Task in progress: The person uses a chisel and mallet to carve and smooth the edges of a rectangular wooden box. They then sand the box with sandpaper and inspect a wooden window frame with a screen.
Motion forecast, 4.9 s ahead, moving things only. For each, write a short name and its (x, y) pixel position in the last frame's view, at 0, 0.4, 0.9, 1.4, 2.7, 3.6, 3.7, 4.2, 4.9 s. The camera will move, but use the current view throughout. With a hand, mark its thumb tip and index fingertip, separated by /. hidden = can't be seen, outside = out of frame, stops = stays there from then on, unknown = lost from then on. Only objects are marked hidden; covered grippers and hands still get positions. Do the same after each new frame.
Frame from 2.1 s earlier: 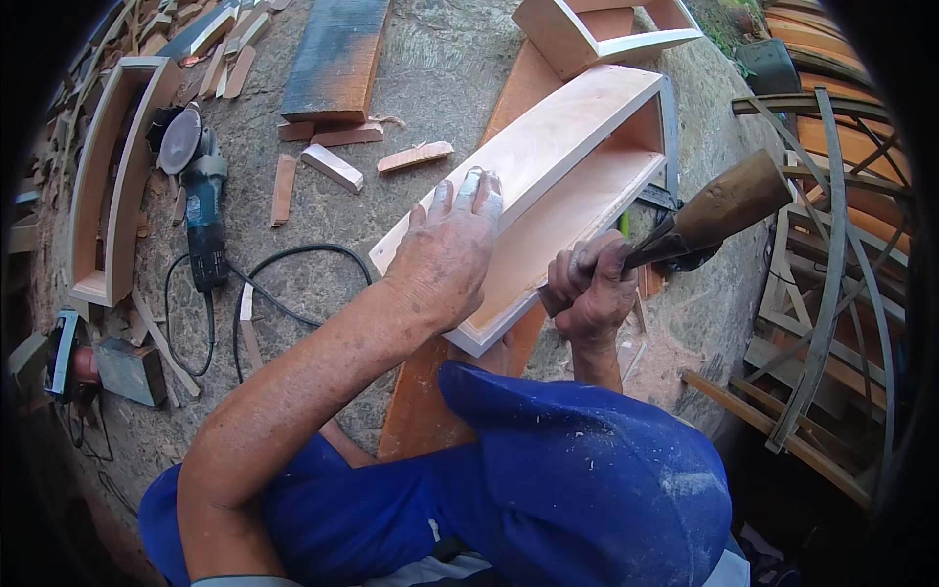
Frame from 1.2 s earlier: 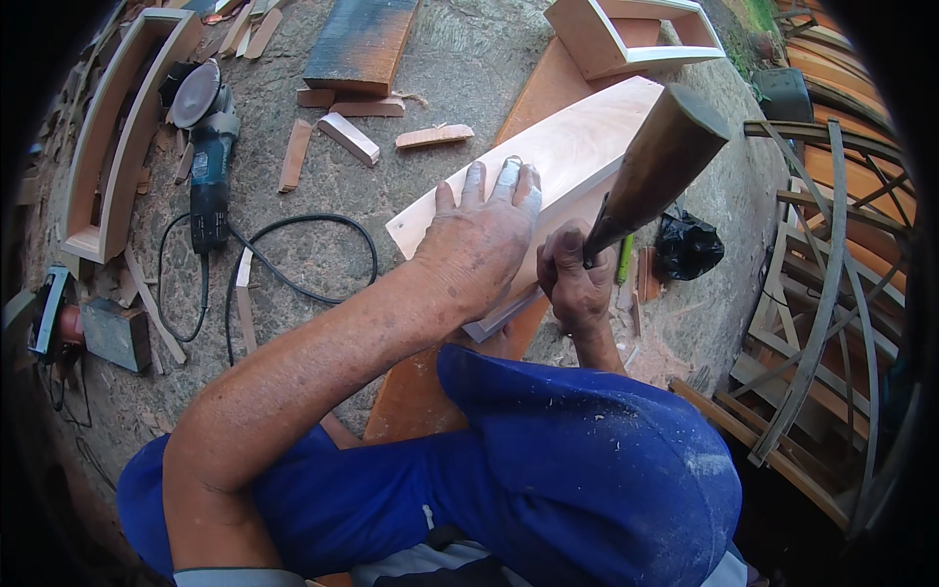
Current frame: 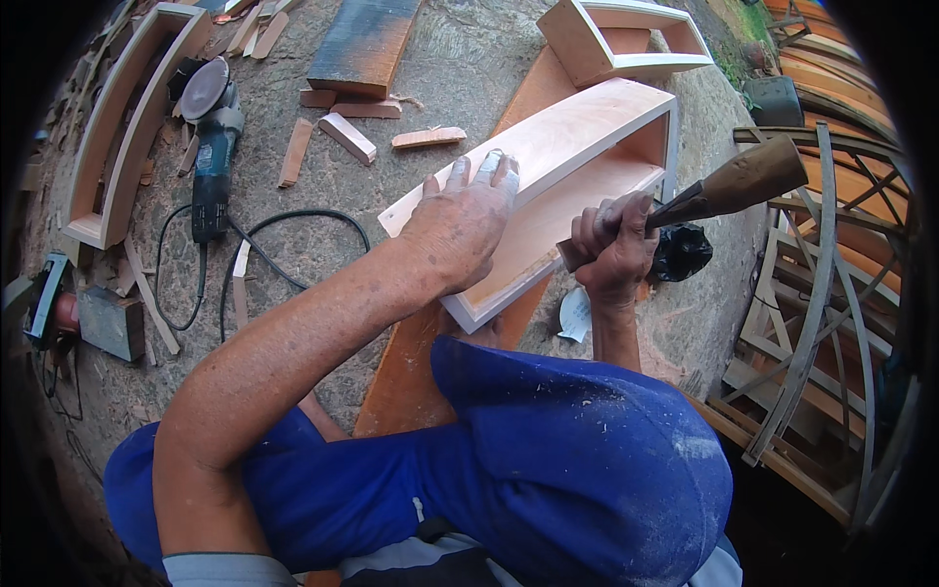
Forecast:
wooden-handled chisel: (682, 205) (686, 218) (655, 194) (640, 179) (575, 194) (685, 242) (682, 238) (683, 237) (628, 205)
right hand: (637, 198)/(607, 229) (655, 212)/(621, 233) (618, 198)/(586, 223) (596, 191)/(575, 220) (532, 211)/(536, 237) (648, 228)/(612, 247) (646, 222)/(611, 243) (646, 220)/(611, 238) (586, 207)/(561, 240)

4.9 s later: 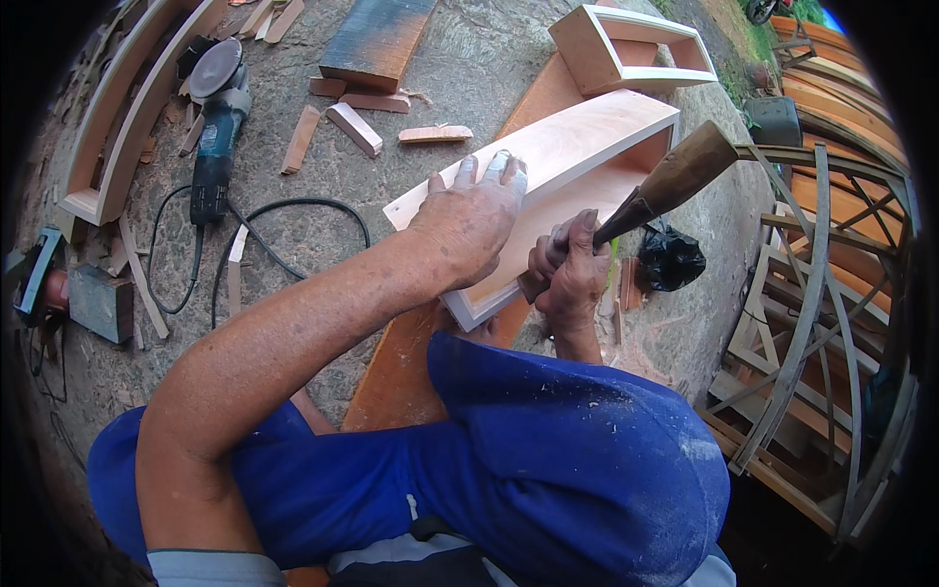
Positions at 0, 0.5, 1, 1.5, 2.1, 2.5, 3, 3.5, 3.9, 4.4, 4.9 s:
wooden-handled chisel: (631, 213) (646, 188) (671, 206) (649, 208) (685, 220) (648, 239) (653, 222) (678, 232) (671, 215) (661, 226) (722, 210)
left hand: (476, 233)/(506, 162) (473, 230)/(506, 161) (473, 224)/(506, 159) (469, 222)/(498, 158) stops
right hand: (590, 212)/(563, 243) (610, 189)/(587, 219) (644, 207)/(614, 233) (611, 208)/(581, 237) (670, 209)/(624, 184) (618, 221)/(573, 235) (620, 201)/(591, 226) (655, 201)/(620, 223) (639, 183)/(611, 210) (627, 203)/(598, 229) (707, 177)/(681, 189)

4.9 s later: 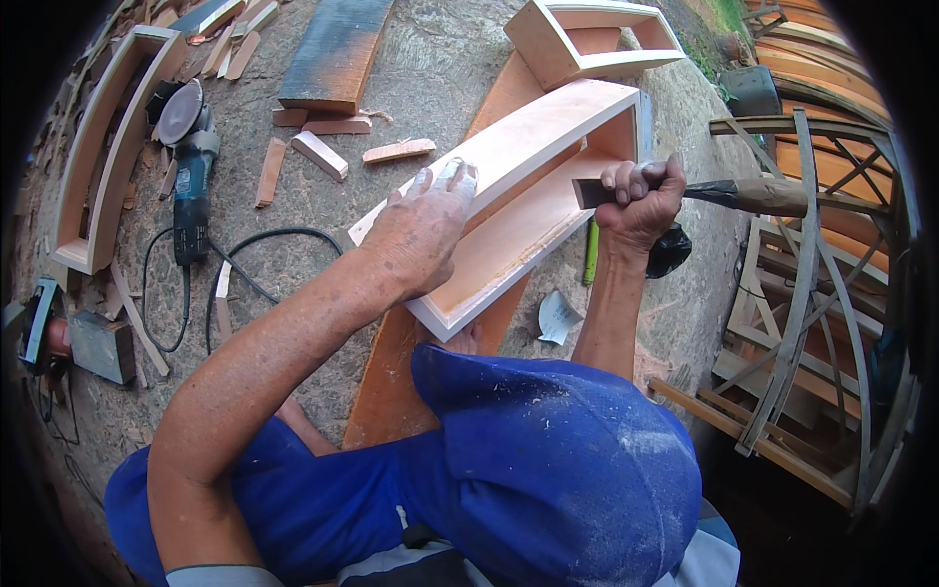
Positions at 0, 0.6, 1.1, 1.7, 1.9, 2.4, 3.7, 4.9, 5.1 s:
rectangular wooden box frame: (509, 203) (508, 201) (507, 200) (514, 198) (510, 197) (510, 197) (526, 175) (500, 162) (501, 166)
wooden-handled chisel: (697, 191) (675, 177) (662, 199) (696, 198) (666, 204) (683, 191) (550, 278) stops
piece of sandpaper: (558, 317) (558, 317) (558, 317) (558, 317) (558, 317) (558, 317) (552, 313) (636, 243) (504, 202)
left hand: (433, 232)/(456, 171) (426, 230)/(449, 166) (421, 225)/(446, 167) (418, 221)/(449, 163) (416, 224)/(443, 165) (414, 224)/(446, 161) (412, 170)/(443, 131) (402, 172)/(417, 128) (400, 171)/(415, 134)
right hand: (676, 158)/(651, 174) (644, 154)/(621, 176) (630, 173)/(606, 196) (662, 166)/(639, 185) (631, 178)/(606, 202) (646, 167)/(624, 185) (530, 320)/(530, 313) (632, 271)/(633, 263) (525, 244)/(530, 220)

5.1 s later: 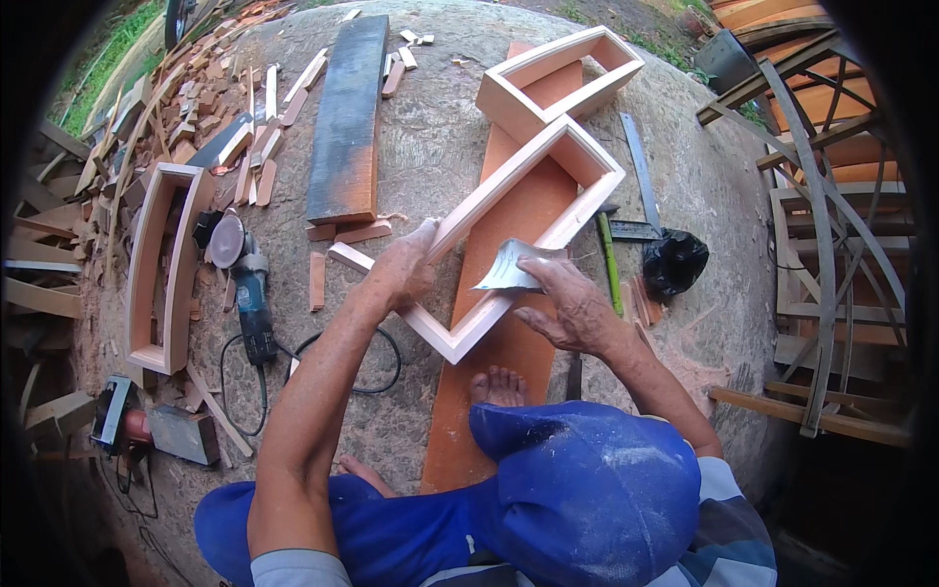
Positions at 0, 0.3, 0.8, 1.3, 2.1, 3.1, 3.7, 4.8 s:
rectangular wooden box frame: (506, 235) (513, 237) (512, 240) (518, 240) (518, 234) (512, 233) (502, 247) (579, 122)
piece of sandpaper: (514, 267) (470, 312) (582, 185) (465, 312) (485, 313) (428, 314) (630, 291) (539, 271)
left hand: (422, 262)/(428, 226) (425, 260)/(435, 228) (426, 262)/(436, 227) (429, 261)/(438, 228) (429, 262)/(430, 228) (378, 198)/(410, 213) (434, 288)/(437, 267) (495, 163)/(492, 150)
right hand: (545, 298)/(543, 276) (505, 330)/(485, 314) (575, 221)/(578, 218) (524, 282)/(514, 265) (510, 326)/(487, 314) (464, 282)/(468, 280) (632, 306)/(617, 291) (516, 300)/(523, 280)

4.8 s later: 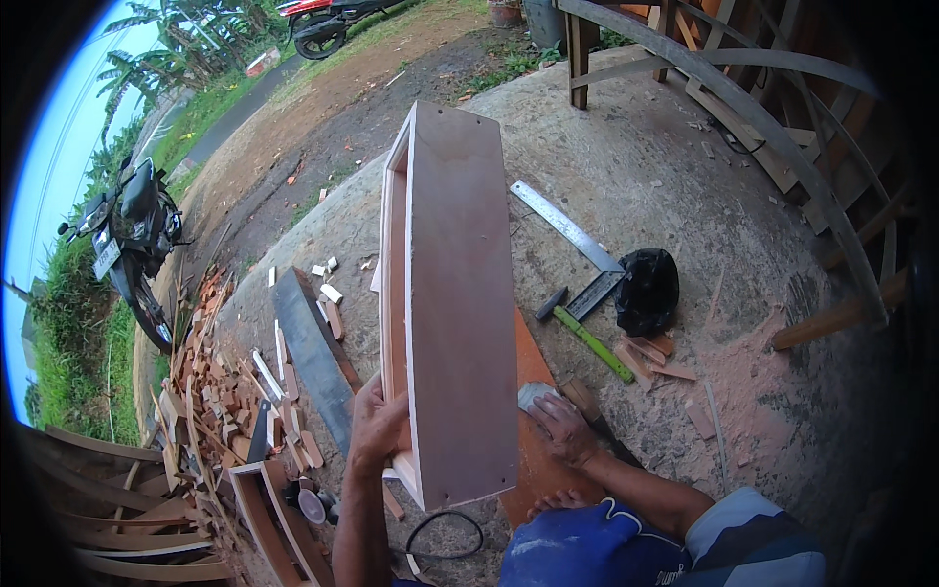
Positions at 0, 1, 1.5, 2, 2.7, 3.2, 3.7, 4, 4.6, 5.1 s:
rectangular wooden box frame: (448, 301) (416, 209) stops
rectangular wooden box frame: (279, 528) (279, 528) (283, 526) (251, 523) (413, 414) (421, 413) (420, 414) (421, 413) (415, 413) (427, 411)
piece of sandpaper: (537, 398) (551, 394) (564, 375) (562, 383) (594, 351) (528, 391) (526, 388) (517, 418) (381, 436) (458, 426)
left hand: (416, 393)/(414, 370) (339, 365)/(314, 346) (316, 536)/(302, 537) (273, 538)/(268, 534) (413, 455)/(405, 447) (457, 446)/(439, 436) (465, 450)/(441, 438) (468, 448)/(440, 437) (466, 441)/(379, 442) (458, 445)/(403, 448)
right hand: (537, 428)/(532, 408) (556, 421)/(547, 403) (566, 399)/(557, 379) (562, 406)/(557, 384) (600, 375)/(593, 355) (560, 409)/(539, 402) (561, 399)/(537, 398) (532, 427)/(527, 412) (392, 450)/(394, 441) (467, 453)/(452, 428)

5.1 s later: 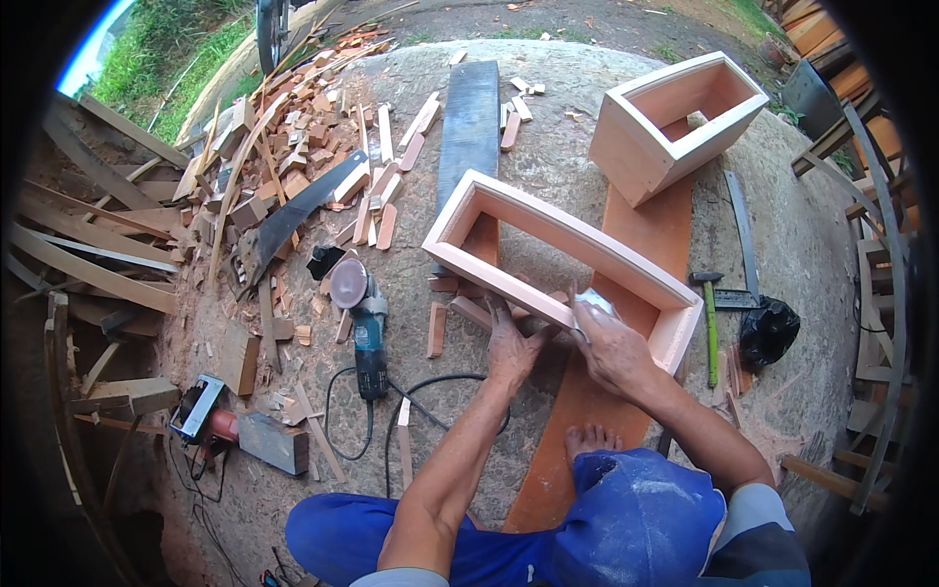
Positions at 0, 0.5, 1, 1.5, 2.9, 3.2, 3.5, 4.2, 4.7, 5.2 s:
rectangular wooden box frame: (562, 271) (564, 274) (556, 274) (555, 274) (569, 239) (586, 279) (589, 282) (593, 285) (551, 255) (592, 313)
piece of sandpaper: (590, 307) (664, 349) (509, 198) (510, 200) (621, 267) (632, 323) (572, 304) (575, 297) (712, 287) (672, 330)
left hand: (558, 325)/(490, 290) (490, 286)/(484, 278) (525, 278)/(477, 275) (521, 276)/(467, 274) (454, 274)/(505, 259) (419, 294)/(424, 287) (427, 284)/(456, 271) (542, 287)/(549, 281) (533, 267)/(486, 238) (631, 317)/(618, 231)
right hand: (579, 338)/(580, 305) (685, 378)/(681, 357) (536, 232)/(506, 211) (531, 236)/(504, 219) (613, 276)/(613, 245) (637, 341)/(635, 313) (570, 337)/(562, 302) (569, 327)/(568, 300) (716, 307)/(713, 285) (697, 310)/(680, 298)

